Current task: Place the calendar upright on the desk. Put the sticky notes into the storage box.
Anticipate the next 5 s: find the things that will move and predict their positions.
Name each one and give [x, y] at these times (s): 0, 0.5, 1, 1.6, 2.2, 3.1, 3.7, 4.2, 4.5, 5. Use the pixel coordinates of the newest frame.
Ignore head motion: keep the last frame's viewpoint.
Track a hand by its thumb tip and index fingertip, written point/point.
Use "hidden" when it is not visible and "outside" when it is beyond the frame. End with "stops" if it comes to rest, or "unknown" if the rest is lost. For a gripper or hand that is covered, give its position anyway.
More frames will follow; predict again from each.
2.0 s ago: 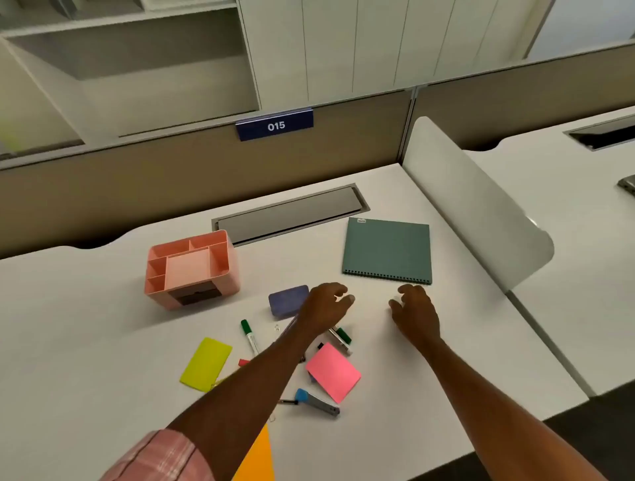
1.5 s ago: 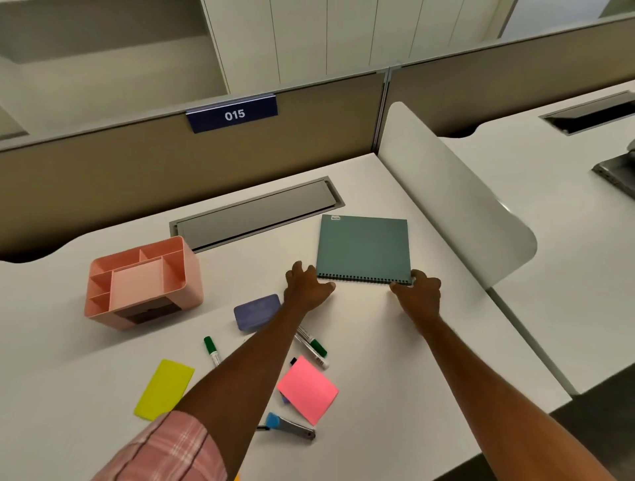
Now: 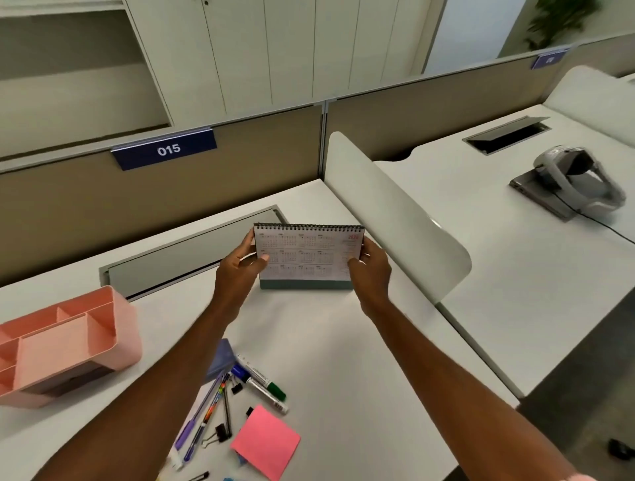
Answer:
blue and grey stapler: outside outside outside outside outside outside outside outside [172, 451] [67, 398]
left hand: [265, 256]/[255, 229] [278, 294]/[260, 245] [276, 295]/[258, 244] [267, 294]/[245, 254] [252, 304]/[226, 264] [221, 384]/[211, 346] [205, 471]/[212, 455] outside/[213, 477] [175, 464]/[159, 446] [55, 426]/[59, 390]
right hand: [355, 264]/[347, 239] [334, 295]/[344, 262] [330, 293]/[342, 265] [331, 284]/[336, 264] [335, 278]/[356, 264] [308, 358]/[324, 333] outside/[224, 465] outside [169, 469]/[166, 460] [63, 423]/[64, 391]

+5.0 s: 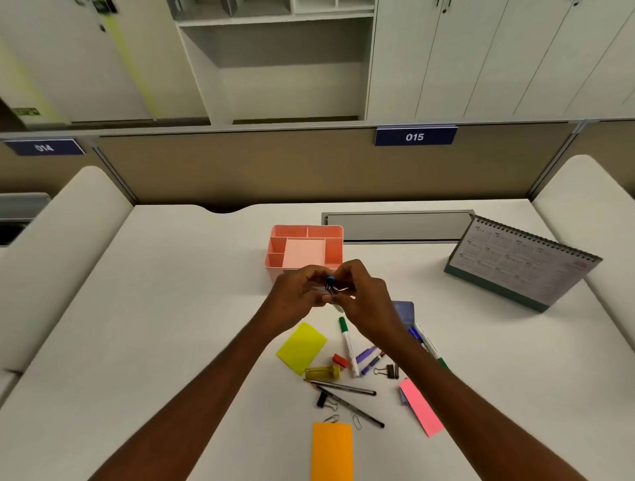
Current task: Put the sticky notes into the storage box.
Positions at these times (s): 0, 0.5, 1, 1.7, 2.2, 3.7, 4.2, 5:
blue and grey stapler: [330, 284] [314, 237] [302, 227] stops
pink sticky note pad: [422, 408] [422, 408] [422, 408] [422, 408] [422, 408] [387, 331] [335, 231] [326, 219]
left hand: [326, 296]/[333, 276] [311, 245]/[311, 227] [304, 235]/[303, 223] [308, 235]/[303, 216] [309, 234]/[300, 219] [378, 323]/[381, 314] [320, 222]/[324, 215] [315, 204]/[319, 202]
right hand: [329, 297]/[338, 277] [348, 279]/[356, 255] [383, 321]/[391, 299] [392, 328]/[399, 307] [384, 366]/[383, 351] [397, 328]/[392, 317] [379, 297]/[375, 286] [380, 315]/[379, 303]

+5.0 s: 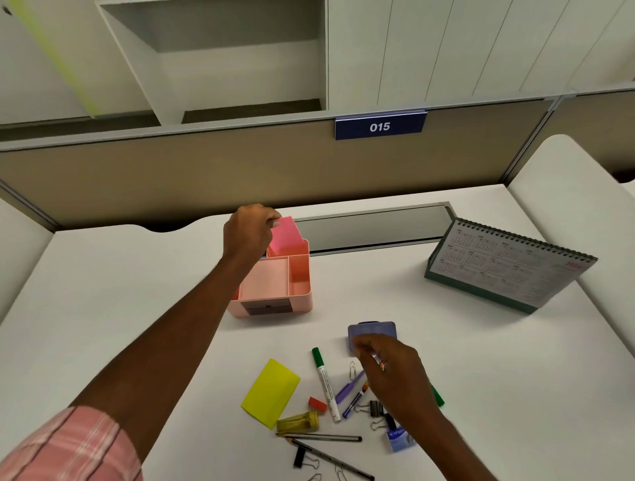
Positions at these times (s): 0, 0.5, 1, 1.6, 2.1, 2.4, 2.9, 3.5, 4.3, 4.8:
yellow sticky note pad: [271, 393] [271, 393] [271, 393] [271, 393] [264, 396] [271, 363] [280, 251] [287, 242] [289, 247] [290, 250]
left hand: [270, 220]/[275, 217] [283, 233]/[284, 230] [285, 233]/[288, 229] [280, 286]/[279, 278] [261, 371]/[269, 355] [261, 343]/[262, 337] [260, 247]/[261, 238] [267, 233]/[268, 228] [268, 239]/[265, 233] [297, 304]/[294, 292]
right hand: [359, 353]/[355, 341] [350, 353]/[345, 345] [335, 362]/[329, 354] [255, 412]/[284, 365] [268, 382]/[274, 367] [269, 343]/[268, 342] [301, 249]/[295, 242] [303, 234]/[295, 227] [301, 242]/[306, 240] [307, 297]/[305, 288]

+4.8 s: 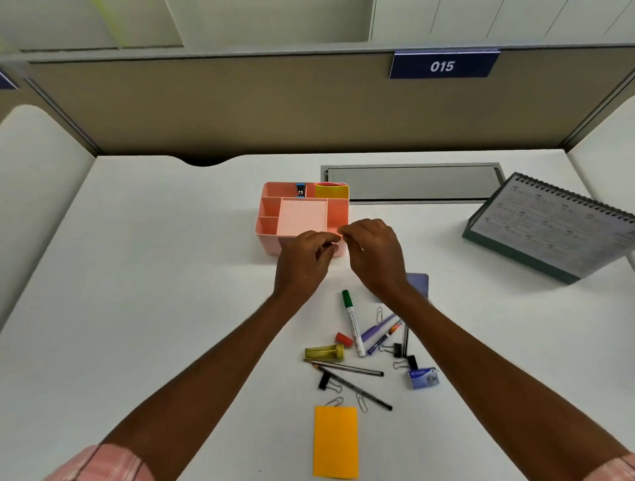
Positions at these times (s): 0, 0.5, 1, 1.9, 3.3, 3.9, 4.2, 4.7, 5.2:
orange sticky note pad: [335, 441] [335, 441] [336, 445] [332, 308] [328, 189] [328, 185] [328, 190] stops
left hand: [336, 245]/[334, 234] [333, 386]/[332, 373] [341, 470]/[332, 411] [313, 294]/[315, 284] [318, 178]/[314, 177] [312, 171]/[314, 170] [316, 179]/[311, 180] [314, 174]/[309, 169] [354, 265]/[352, 259]
right hand: [346, 239]/[345, 231] [358, 356]/[350, 345] [348, 463]/[355, 407] [352, 302]/[346, 291] [338, 188]/[341, 185] [345, 177]/[343, 176] [339, 189]/[341, 184] [348, 187]/[351, 184] [368, 246]/[369, 236]

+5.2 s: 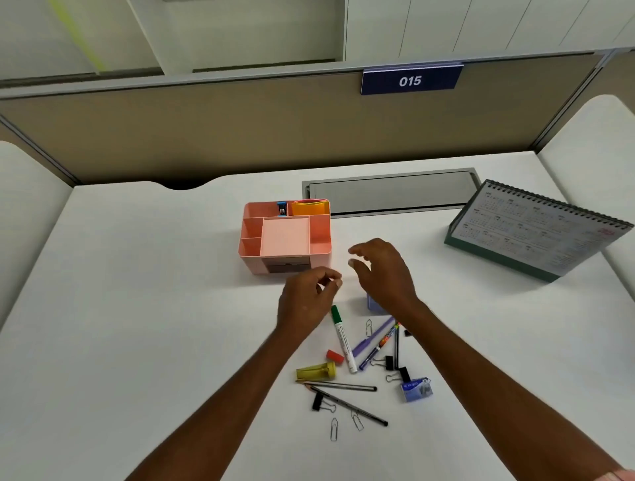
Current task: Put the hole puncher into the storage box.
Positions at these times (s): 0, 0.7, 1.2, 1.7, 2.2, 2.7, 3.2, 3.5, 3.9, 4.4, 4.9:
purple-blue hole puncher: [375, 303] [396, 290] [350, 247] [320, 222] [318, 237] [320, 243] [321, 245] [321, 243] stops
left hand: [339, 281]/[337, 275] [379, 281]/[372, 285] [333, 238]/[326, 231] [317, 228]/[313, 199] [315, 251]/[318, 227] [323, 252]/[321, 228] [316, 258]/[314, 230] [319, 254]/[315, 229] [321, 251]/[315, 226] [343, 307]/[333, 294] [341, 321]/[321, 311]
right hand: [352, 261]/[352, 251] [401, 302]/[403, 297] [345, 269]/[359, 245] [327, 234]/[320, 203] [324, 241]/[320, 232] [325, 240]/[326, 232] [321, 257]/[324, 236] [324, 254]/[324, 233] [326, 251]/[326, 227] [362, 296]/[365, 271] [404, 328]/[400, 316]

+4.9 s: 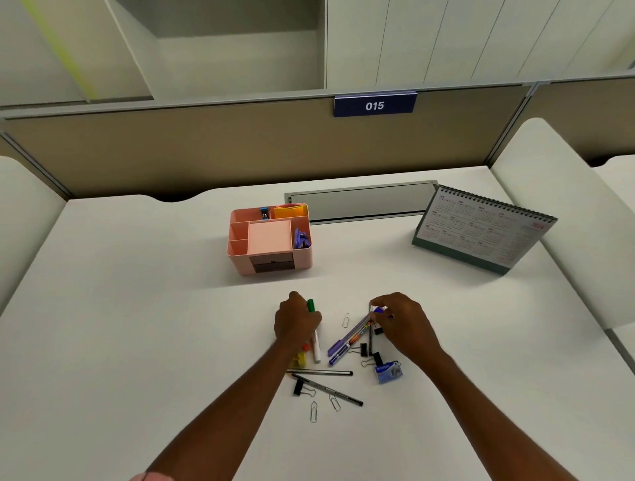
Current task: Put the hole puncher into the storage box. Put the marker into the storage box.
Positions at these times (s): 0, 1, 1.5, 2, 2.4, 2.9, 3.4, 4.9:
white marker with green cap: [315, 330] [220, 222] [229, 225] [232, 224] [232, 224] [232, 224] [232, 224] hidden
white marker with green cap: hidden [399, 315] [399, 315] [398, 317] [403, 320] [401, 310] [350, 308] [233, 225]
white marker with blue cap: [390, 319] [390, 319] [390, 319] [390, 319] [390, 319] [390, 319] hidden [402, 311]
left hand: [319, 313]/[301, 305] [210, 213]/[207, 204] [225, 220]/[223, 211] [227, 219]/[217, 203] [231, 225]/[229, 211] [323, 288]/[325, 282] [326, 308]/[332, 296] [230, 215]/[222, 212]
right hand: [375, 315]/[371, 305] [396, 320]/[393, 306] [401, 316]/[393, 307] [403, 314]/[397, 303] [398, 326]/[399, 315] [398, 314]/[399, 309] [349, 313]/[347, 298] [409, 321]/[404, 313]

